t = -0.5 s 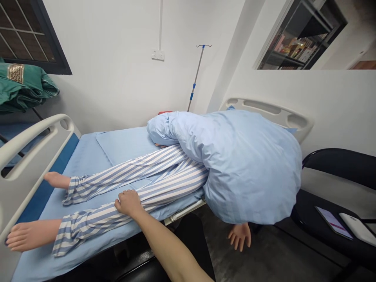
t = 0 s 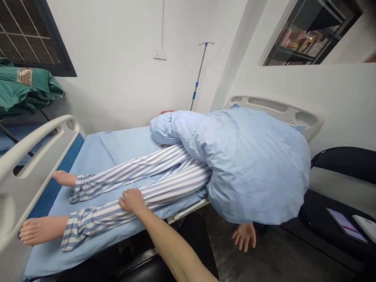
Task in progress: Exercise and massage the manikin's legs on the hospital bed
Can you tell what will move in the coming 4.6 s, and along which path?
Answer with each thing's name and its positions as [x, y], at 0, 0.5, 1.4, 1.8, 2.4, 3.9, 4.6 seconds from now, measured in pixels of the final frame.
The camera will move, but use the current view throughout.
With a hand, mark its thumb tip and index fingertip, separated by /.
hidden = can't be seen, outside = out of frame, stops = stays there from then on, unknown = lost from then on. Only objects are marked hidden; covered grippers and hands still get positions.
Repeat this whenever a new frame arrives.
right hand: [121, 199]/[125, 196] [121, 199]/[125, 197] [121, 199]/[125, 198] [118, 199]/[120, 196] [119, 199]/[123, 198] [137, 190]/[138, 192] [137, 190]/[139, 191]

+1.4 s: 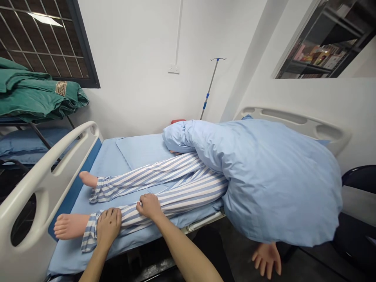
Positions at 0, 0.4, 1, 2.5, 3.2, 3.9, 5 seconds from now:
left hand: [118, 214]/[120, 211] [117, 217]/[120, 211] [118, 210]/[120, 205] [119, 214]/[121, 211] [113, 220]/[120, 213] [108, 219]/[111, 215] [123, 213]/[123, 207]
right hand: [139, 202]/[142, 201] [136, 202]/[137, 199] [137, 202]/[140, 202] [153, 195]/[154, 197] [153, 195]/[155, 196] [153, 195]/[155, 197] [121, 191]/[123, 184]

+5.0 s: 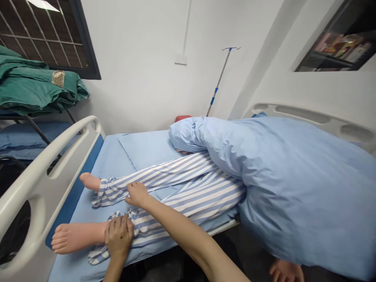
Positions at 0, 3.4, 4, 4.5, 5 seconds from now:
manikin's left leg in striped pajamas: [148, 221] [165, 216] stops
manikin's right leg in striped pajamas: [144, 180] [158, 184] stops
left hand: [129, 222]/[129, 215] [59, 235]/[66, 234] [62, 237]/[64, 229] [60, 236]/[63, 237] [60, 239]/[69, 228]

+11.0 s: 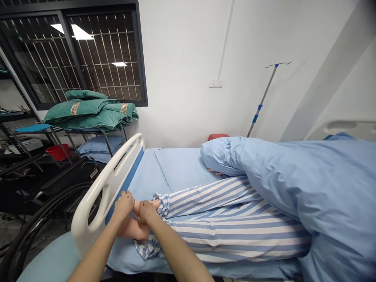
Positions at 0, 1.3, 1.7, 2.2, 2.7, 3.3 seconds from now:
right hand: [138, 218]/[140, 205] [139, 219]/[141, 207] [138, 219]/[141, 206] [138, 219]/[142, 205] [138, 218]/[141, 205] [134, 243]/[134, 226]

